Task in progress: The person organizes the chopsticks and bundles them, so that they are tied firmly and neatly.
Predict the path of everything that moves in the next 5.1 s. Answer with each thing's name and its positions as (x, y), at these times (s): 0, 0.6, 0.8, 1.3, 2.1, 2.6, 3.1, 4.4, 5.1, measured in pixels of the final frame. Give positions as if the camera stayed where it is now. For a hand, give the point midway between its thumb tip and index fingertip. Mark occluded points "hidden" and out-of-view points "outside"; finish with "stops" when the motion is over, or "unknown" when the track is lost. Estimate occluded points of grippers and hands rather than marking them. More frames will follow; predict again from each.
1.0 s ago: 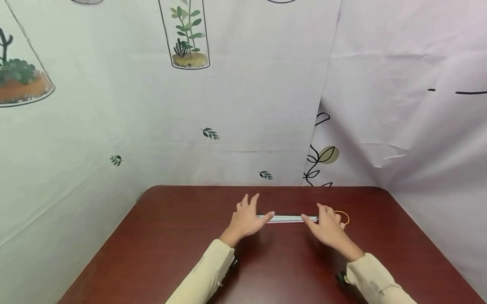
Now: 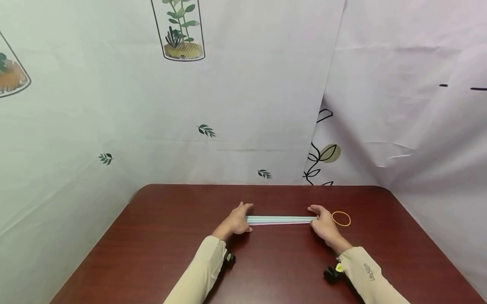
bunch of pale chopsticks: (281, 220) (281, 220) (281, 221) (282, 222) (283, 223) (284, 222) (286, 215) (294, 202) (302, 195)
left hand: (249, 219) (249, 222) (249, 225) (248, 226) (248, 227) (250, 225) (257, 220) (263, 202) (265, 199)
right hand: (312, 216) (306, 219) (305, 222) (305, 225) (305, 228) (306, 224) (307, 217) (313, 204) (304, 192)

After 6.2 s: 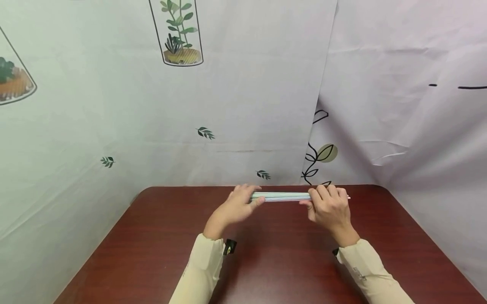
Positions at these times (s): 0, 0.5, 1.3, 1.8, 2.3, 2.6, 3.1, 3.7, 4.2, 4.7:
left hand: (260, 196) (276, 193) (275, 199) (275, 193) (277, 195) (272, 197) (270, 199) (279, 200) (277, 199) (274, 199)
right hand: (308, 199) (308, 197) (305, 201) (308, 200) (304, 197) (302, 199) (302, 198) (304, 199) (303, 197) (297, 194)

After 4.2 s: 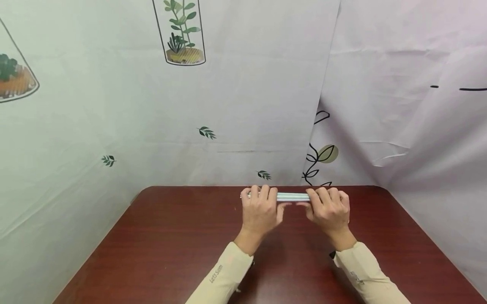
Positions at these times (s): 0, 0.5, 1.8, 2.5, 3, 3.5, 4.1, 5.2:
bunch of pale chopsticks: (294, 198) (293, 197) (288, 191) stops
yellow rubber band: hidden hidden (338, 218) (333, 210) (339, 194) (340, 216) (327, 222) (335, 207)
left hand: (279, 199) (276, 198) (268, 195) stops
right hand: (304, 197) (299, 194) (340, 230) (338, 205) (341, 193) (330, 197) (322, 213) (328, 207)

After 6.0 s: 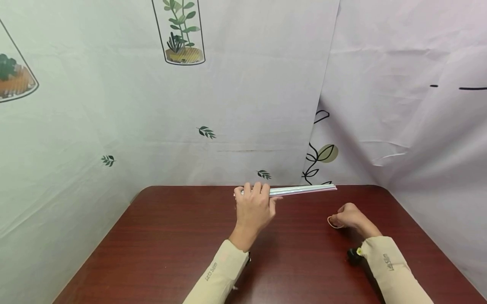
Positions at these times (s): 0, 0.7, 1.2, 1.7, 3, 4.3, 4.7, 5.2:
yellow rubber band: (333, 222) (332, 218) (332, 208) (337, 199) (310, 195) (314, 212) (319, 203) (323, 192)
left hand: (269, 196) (269, 196) (267, 196) (269, 196) (272, 201) (260, 202) stops
right hand: (335, 223) (324, 208) (324, 204) (325, 191) (300, 198) (306, 213) (315, 198) (320, 187)

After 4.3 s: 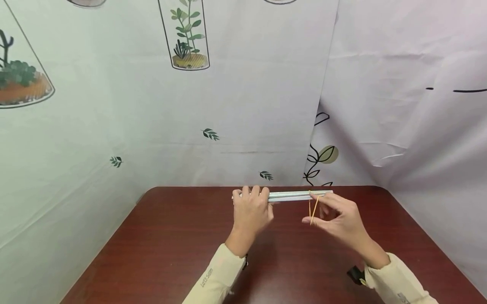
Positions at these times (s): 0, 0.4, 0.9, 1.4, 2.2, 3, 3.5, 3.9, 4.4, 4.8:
bunch of pale chopsticks: (284, 197) (283, 195) (282, 195) (282, 196) (272, 190) (275, 191) (275, 189) (273, 190) (271, 186) (270, 185)
yellow rubber band: (313, 209) (318, 200) (322, 190) (316, 189) (302, 185) (300, 193) (291, 191) (288, 197) (302, 189) (305, 182)
left hand: (262, 200) (263, 200) (264, 200) (265, 200) (249, 193) (250, 193) (253, 194) (251, 195) (247, 194) (247, 192)
right hand: (305, 210) (314, 196) (319, 185) (308, 186) (296, 182) (296, 198) (284, 192) (278, 212) (299, 187) (312, 174)

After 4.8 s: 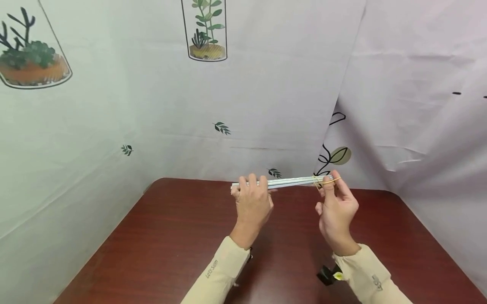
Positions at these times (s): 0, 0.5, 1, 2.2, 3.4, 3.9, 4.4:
bunch of pale chopsticks: (284, 183) (287, 188) (291, 191) (293, 187) (290, 189) (294, 190) (294, 192)
yellow rubber band: (322, 182) (321, 187) (324, 190) (327, 188) (318, 190) (316, 190) (309, 192)
left hand: (260, 189) (264, 190) (269, 193) (275, 188) (275, 190) (274, 191) (278, 192)
right hand: (329, 174) (318, 182) (324, 183) (324, 190) (316, 194) (311, 193) (305, 194)

